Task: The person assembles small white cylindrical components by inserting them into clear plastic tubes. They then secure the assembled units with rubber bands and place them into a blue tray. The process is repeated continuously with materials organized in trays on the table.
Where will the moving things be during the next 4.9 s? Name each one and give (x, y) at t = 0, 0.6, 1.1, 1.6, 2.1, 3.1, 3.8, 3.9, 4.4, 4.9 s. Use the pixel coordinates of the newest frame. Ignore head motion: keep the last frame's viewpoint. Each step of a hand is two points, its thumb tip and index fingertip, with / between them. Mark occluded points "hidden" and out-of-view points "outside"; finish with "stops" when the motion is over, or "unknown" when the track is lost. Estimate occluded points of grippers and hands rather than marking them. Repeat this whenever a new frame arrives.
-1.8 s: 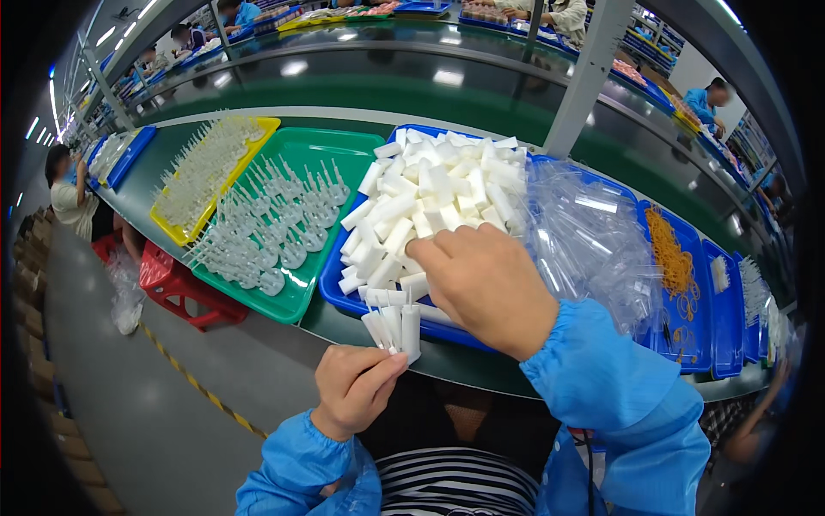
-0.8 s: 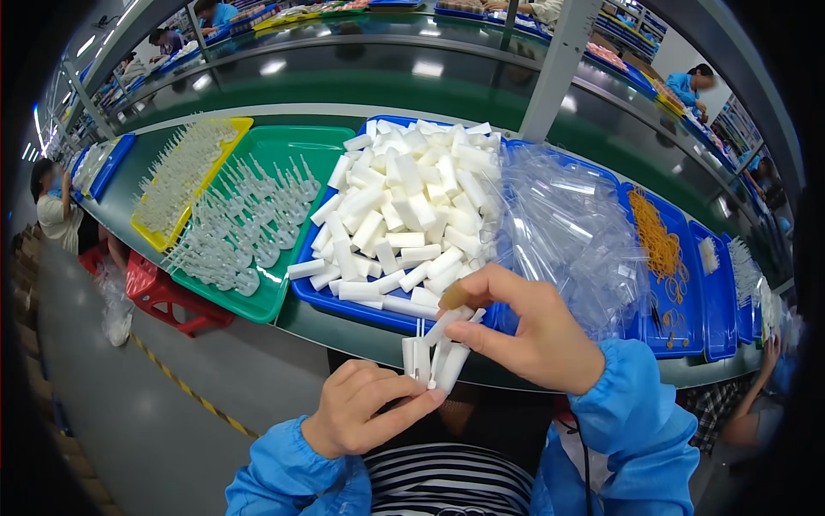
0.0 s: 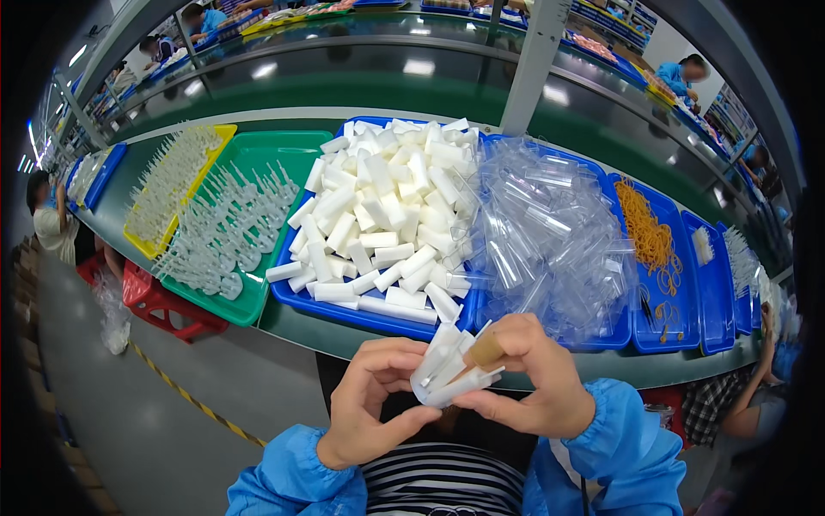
pronged plastic holder with white inserts: (449, 370) (470, 369) (489, 385) (541, 375) (546, 373) (544, 385) (539, 385) (542, 382) (547, 387) (543, 396)
clear plastic tube: hidden hidden hidden hidden (592, 349) (583, 385) (574, 386) (579, 380) (580, 382) (547, 400)
left hand: (440, 416)/(416, 358) (452, 409)/(444, 373) (471, 417)/(471, 380) (526, 401)/(533, 369) (534, 395)/(543, 365) (546, 399)/(548, 377) (540, 398)/(542, 380) (541, 399)/(547, 375) (525, 417)/(534, 384) (531, 433)/(531, 390)
right hand: (459, 403)/(474, 351) (469, 398)/(480, 354) (507, 405)/(512, 373) (586, 306)/(589, 282) (584, 366)/(598, 318) (573, 401)/(596, 373) (576, 398)/(594, 366) (582, 389)/(598, 357) (585, 390)/(605, 356) (553, 429)/(577, 388)

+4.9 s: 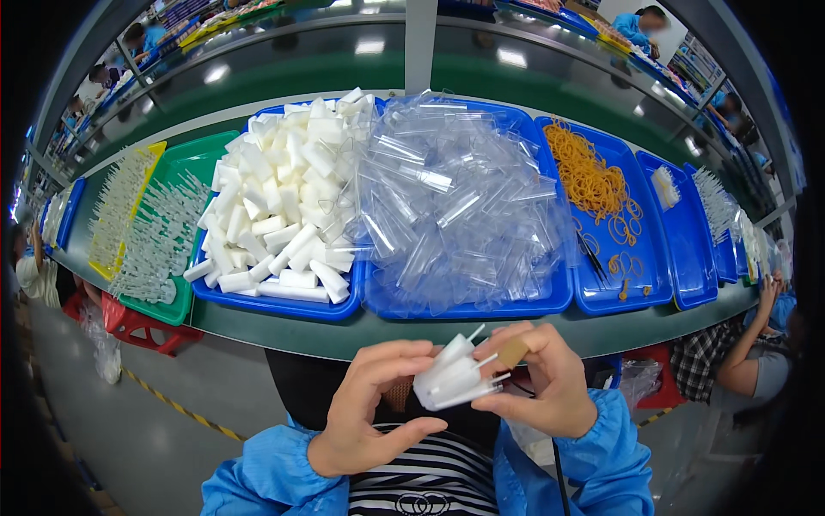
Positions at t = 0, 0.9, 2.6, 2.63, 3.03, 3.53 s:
pronged plastic holder with white inserts: (452, 375) (454, 356) (460, 369) (462, 367) (473, 381) (428, 377)
clear plastic tube: hidden (494, 275) (493, 370) (496, 368) (478, 389) hidden
left hand: (443, 418)/(430, 370) (446, 379)/(453, 347) (455, 393)/(464, 358) (455, 395)/(461, 359) (452, 418)/(441, 388) (420, 408)/(422, 373)
right hand: (473, 412)/(495, 365) (494, 283)/(493, 245) (487, 377)/(507, 345) (493, 375)/(514, 341) (482, 414)/(506, 368) (481, 343)/(482, 309)

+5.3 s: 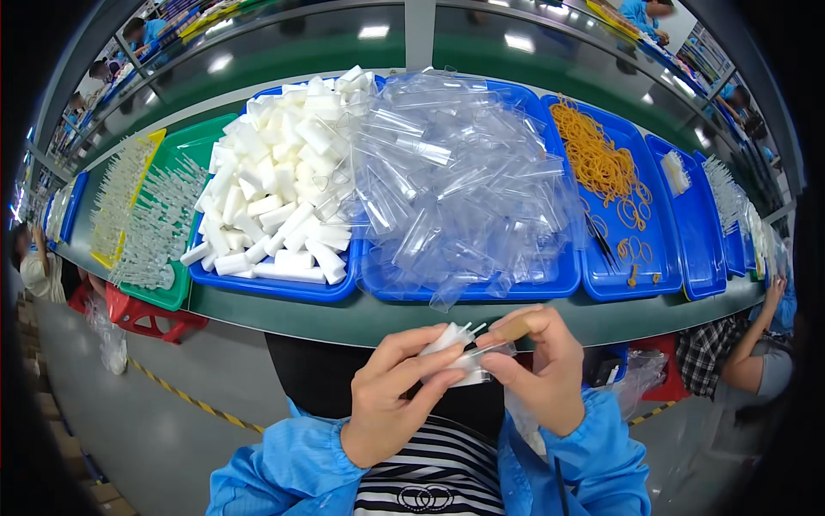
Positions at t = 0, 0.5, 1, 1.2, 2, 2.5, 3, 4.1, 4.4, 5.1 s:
pronged plastic holder with white inserts: (454, 359) (474, 370) (419, 371) (421, 369) (434, 351) (437, 363) (444, 357) (433, 354) stops
clear plastic tube: (483, 356) (476, 374) hidden hidden hidden hidden hidden hidden hidden hidden
clear plastic tube: (447, 293) (447, 293) (447, 293) (441, 294) (485, 338) (487, 367) (478, 361) hidden hidden hidden
left hand: (453, 375)/(459, 346) (451, 407)/(442, 378) (408, 403)/(409, 364) (413, 401)/(417, 363) (426, 373)/(424, 349) (435, 375)/(435, 357) (442, 379)/(446, 347) (422, 381)/(427, 348) (433, 378)/(437, 349) (428, 379)/(431, 354)
right hand: (483, 361)/(498, 331) (472, 400)/(493, 357) (470, 341)/(466, 308) (461, 309)/(447, 283) (478, 344)/(501, 311) (462, 377)/(491, 346) (475, 362)/(491, 333) (486, 286)/(489, 253) (489, 281)/(495, 237) (465, 350)/(499, 311)

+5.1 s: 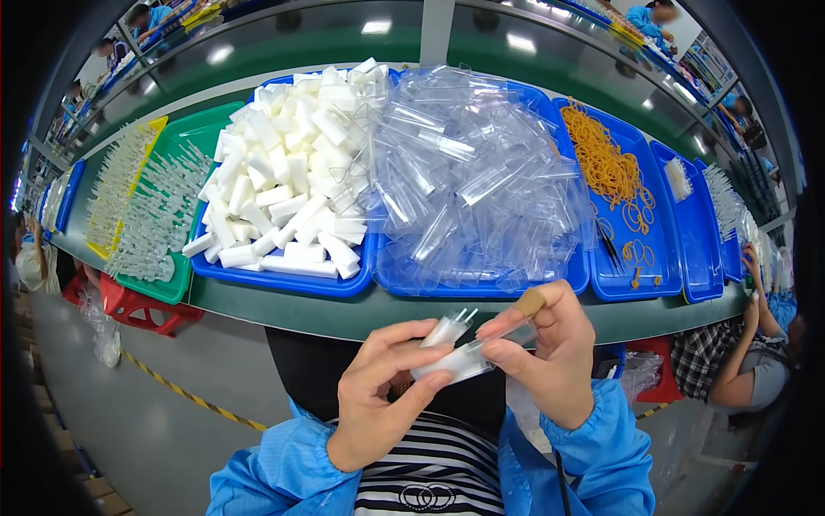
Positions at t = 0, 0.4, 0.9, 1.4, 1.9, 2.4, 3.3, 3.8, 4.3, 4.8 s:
pronged plastic holder with white inserts: (450, 353) (449, 357) (456, 359) (485, 355) (486, 372) (468, 372) (464, 402) (465, 356) (460, 353) (496, 331)
clear plastic tube: (507, 339) (497, 362) (482, 364) hidden hidden hidden hidden hidden hidden hidden
yellow rubber band: hidden hidden hidden hidden hidden hidden hidden (633, 213) (669, 197) hidden
left hand: (440, 377)/(444, 351) (449, 375)/(450, 354) (452, 386)/(456, 353) (482, 421)/(477, 343) (454, 383)/(450, 315) (472, 384)/(484, 355) (486, 437)/(503, 374) (503, 390)/(489, 372) (514, 371)/(493, 349) (542, 354)/(530, 340)
right hand: (481, 347)/(515, 309) (469, 375)/(509, 338) (461, 370)/(492, 337) (468, 379)/(519, 304) (476, 406)/(501, 344) (468, 402)/(473, 341) (462, 423)/(458, 380) (627, 230)/(631, 217) (676, 187)/(664, 195) (597, 354)/(586, 335)

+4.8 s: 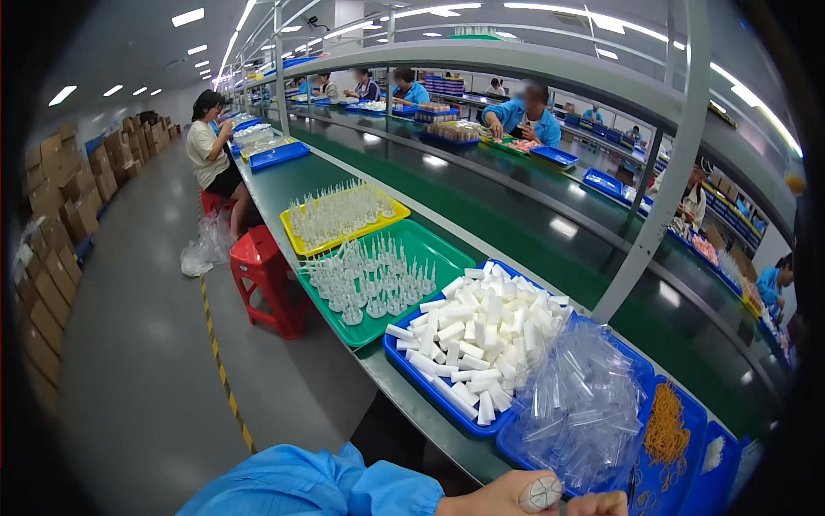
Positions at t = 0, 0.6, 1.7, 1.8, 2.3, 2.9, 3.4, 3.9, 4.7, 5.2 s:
pronged plastic holder with white inserts: (540, 494) (524, 441) (531, 502) (538, 510) outside outside (663, 479) (706, 477) (689, 468) (689, 468)
yellow rubber band: hidden hidden (529, 507) (545, 504) (533, 514) outside (665, 483) hidden hidden hidden
left hand: outside/(555, 508) (553, 463)/(540, 460) outside/(556, 485) outside/(554, 465) outside/(544, 478) outside/(526, 502) outside/(530, 489) outside/(510, 511) (372, 301)/(378, 295) (362, 310)/(365, 290)
right hand: outside/(591, 509) outside outside/(559, 491) outside/(571, 486) outside/(557, 498) outside/(556, 507) (660, 494)/(690, 472) (704, 483)/(723, 466) (480, 445)/(473, 420) (425, 363)/(423, 351)

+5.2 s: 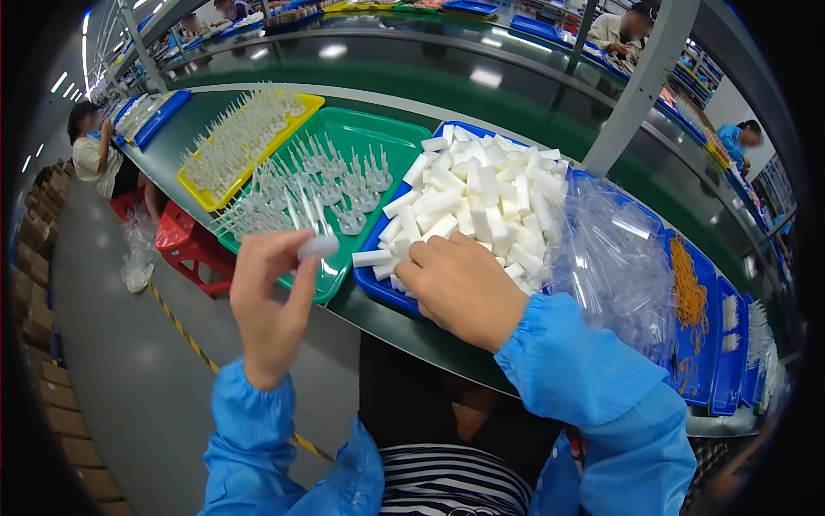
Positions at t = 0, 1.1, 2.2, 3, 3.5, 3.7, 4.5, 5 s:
pronged plastic holder: (313, 236) (449, 389) (463, 398) (463, 400) (459, 396) (462, 395) (442, 378) (419, 347)
white cylindrical insert: hidden (461, 381) (482, 396) (499, 389) (486, 394) (489, 394) (461, 366) (429, 344)
white cylindrical insert: hidden hidden (486, 357) (492, 386) (480, 380) (480, 381) (445, 370) (417, 339)
left hand: (311, 258)/(302, 230) (434, 407)/(432, 399) (446, 426)/(467, 419) (452, 418)/(443, 411) (449, 412)/(437, 397) (453, 410)/(440, 395) (437, 399)/(422, 386) (418, 375)/(426, 365)
right hand: (421, 286)/(412, 274) (471, 392)/(470, 345) (493, 344)/(492, 330) (479, 406)/(496, 375) (486, 378)/(498, 359) (481, 383)/(496, 368) (474, 353)/(469, 334) (456, 329)/(458, 302)

